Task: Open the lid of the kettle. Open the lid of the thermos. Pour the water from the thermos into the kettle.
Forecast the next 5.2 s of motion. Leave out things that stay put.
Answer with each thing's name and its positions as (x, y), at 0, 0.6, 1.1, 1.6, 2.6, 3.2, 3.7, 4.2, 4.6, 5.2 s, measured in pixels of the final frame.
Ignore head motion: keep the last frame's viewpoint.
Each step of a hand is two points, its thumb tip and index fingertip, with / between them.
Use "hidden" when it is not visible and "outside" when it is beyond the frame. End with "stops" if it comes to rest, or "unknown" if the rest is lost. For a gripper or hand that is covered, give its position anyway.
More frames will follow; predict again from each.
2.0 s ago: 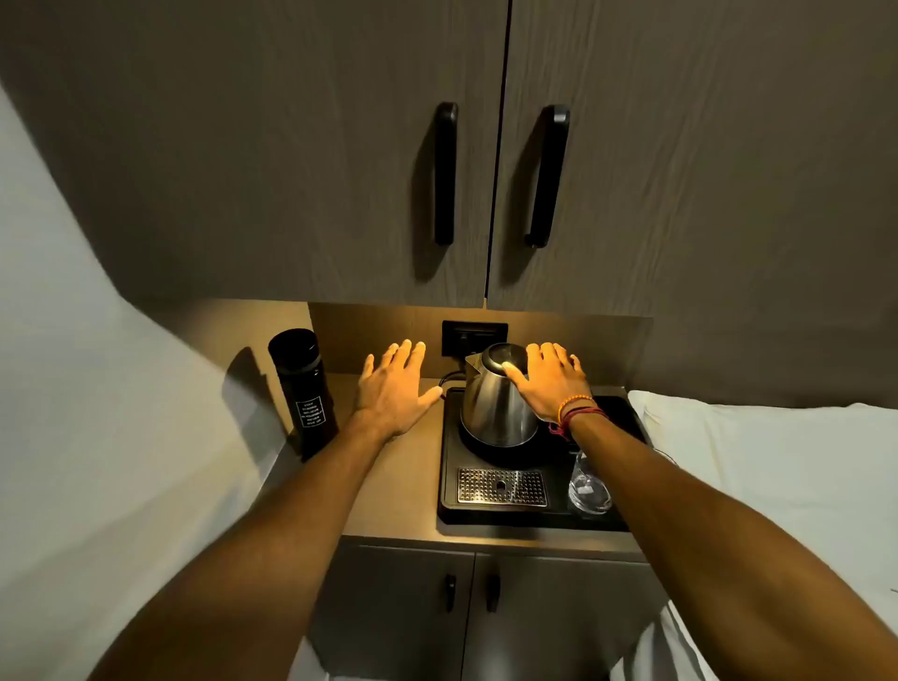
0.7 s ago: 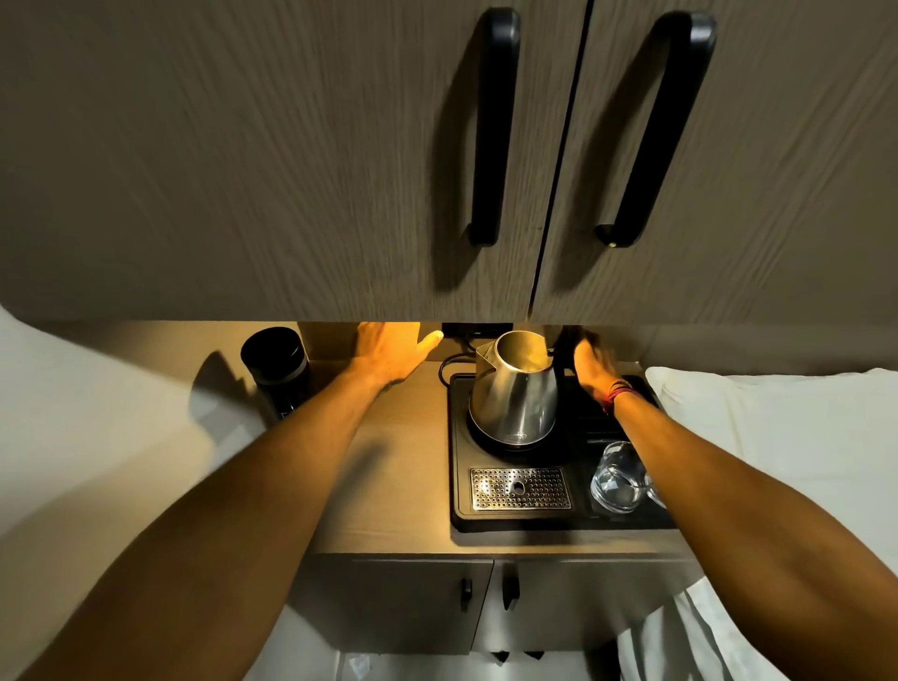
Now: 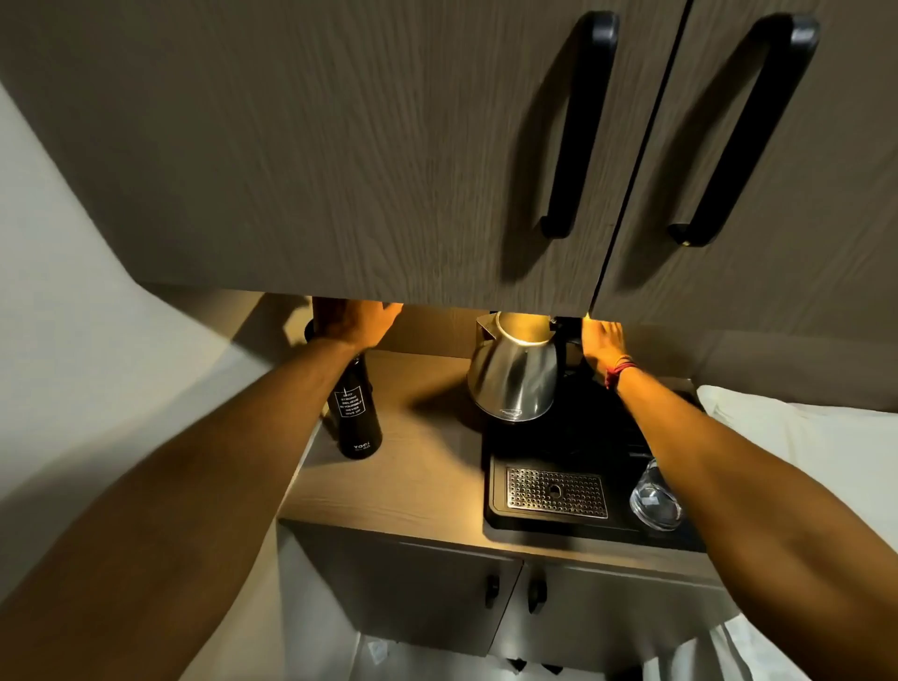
stainless steel electric kettle: (515, 369) (438, 401) (426, 406) stops
black thermos with white label: (349, 395) (349, 395) (349, 395) (349, 395) (349, 391) (342, 389) (344, 406) (364, 412) (351, 403) (346, 402)
round black thermos cap: (328, 331) (336, 317) (336, 326) (376, 414) (371, 476) stops
left hand: (396, 297)/(384, 313) (374, 353)/(356, 320) (363, 342)/(330, 304) (395, 431)/(372, 388) (383, 376)/(318, 361) (370, 381)/(336, 367) (381, 391)/(353, 370) (401, 407)/(364, 374) (397, 407)/(361, 371) (390, 408)/(363, 375)
right hand: (586, 335)/(576, 347) (480, 334)/(485, 362) (461, 343)/(459, 364) (462, 341)/(468, 319) (463, 356)/(472, 327) (464, 357)/(473, 330) (463, 354)/(471, 332) (464, 365)/(466, 338) stops

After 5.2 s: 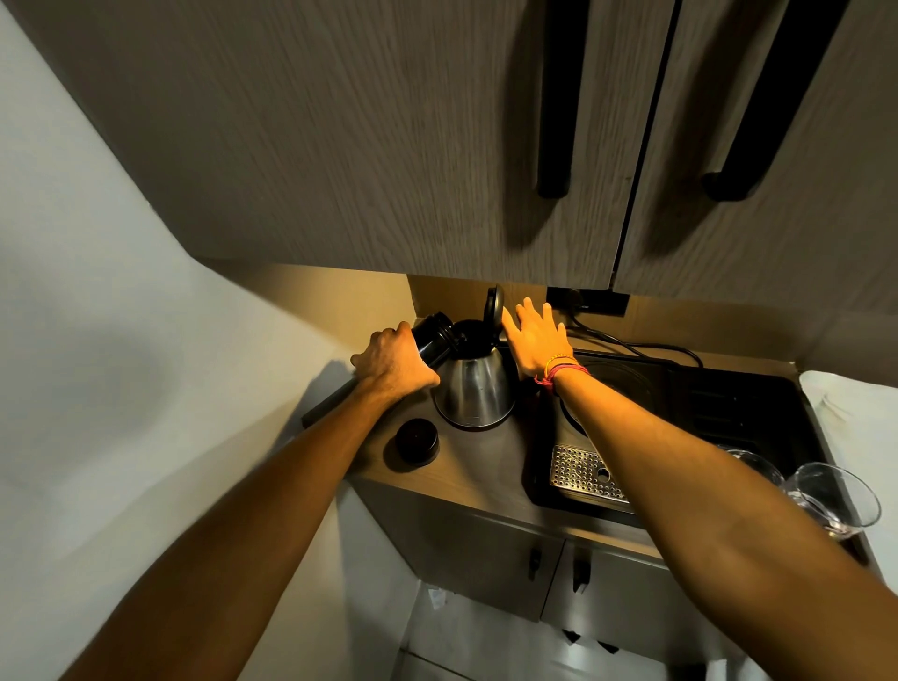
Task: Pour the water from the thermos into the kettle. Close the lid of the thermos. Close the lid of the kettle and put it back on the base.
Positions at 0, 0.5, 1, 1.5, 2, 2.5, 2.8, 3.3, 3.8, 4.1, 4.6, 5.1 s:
stainless steel electric kettle: (474, 378) (474, 378) (474, 378) (474, 378) (471, 377) (467, 378) (466, 380) (463, 381) (463, 378) (469, 379) (485, 372) (582, 357)
black thermos with white label: (382, 371) (399, 373) (388, 354) stops
round black thermos cap: (417, 441) (417, 441) (417, 441) (417, 441) (419, 435) (368, 286) (380, 296) (383, 297) (376, 302) stops
left hand: (431, 378)/(407, 345) (443, 369)/(413, 332) (413, 344)/(384, 329) (419, 350)/(385, 342) (443, 443)/(403, 425) (392, 307)/(372, 279) (409, 314)/(392, 285) (412, 324)/(394, 282) (447, 320)/(420, 262) (483, 394)/(465, 312) (496, 382)/(471, 321) (604, 366)/(577, 322)
right hand: (509, 338)/(511, 309) (511, 349)/(505, 309) (514, 349)/(508, 310) (520, 349)/(511, 310) (502, 343)/(496, 307) (442, 333)/(459, 303) (437, 338)/(453, 306) (436, 341)/(453, 310) (464, 351)/(485, 309) (505, 358)/(528, 349) (528, 344)/(538, 336) (647, 329)/(643, 319)

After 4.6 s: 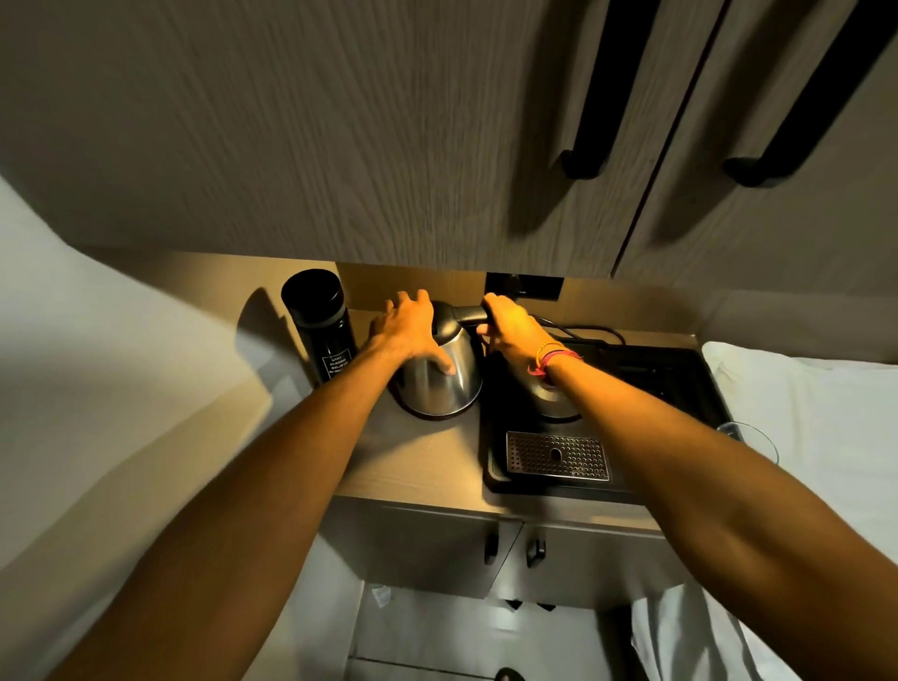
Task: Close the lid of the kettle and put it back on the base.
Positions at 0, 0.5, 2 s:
stainless steel electric kettle: (439, 365) (537, 344) (572, 362)
left hand: (452, 376)/(418, 312) (559, 351)/(528, 309) (587, 370)/(570, 284)
right hand: (481, 333)/(490, 324) (593, 313)/(587, 304) (636, 337)/(652, 302)

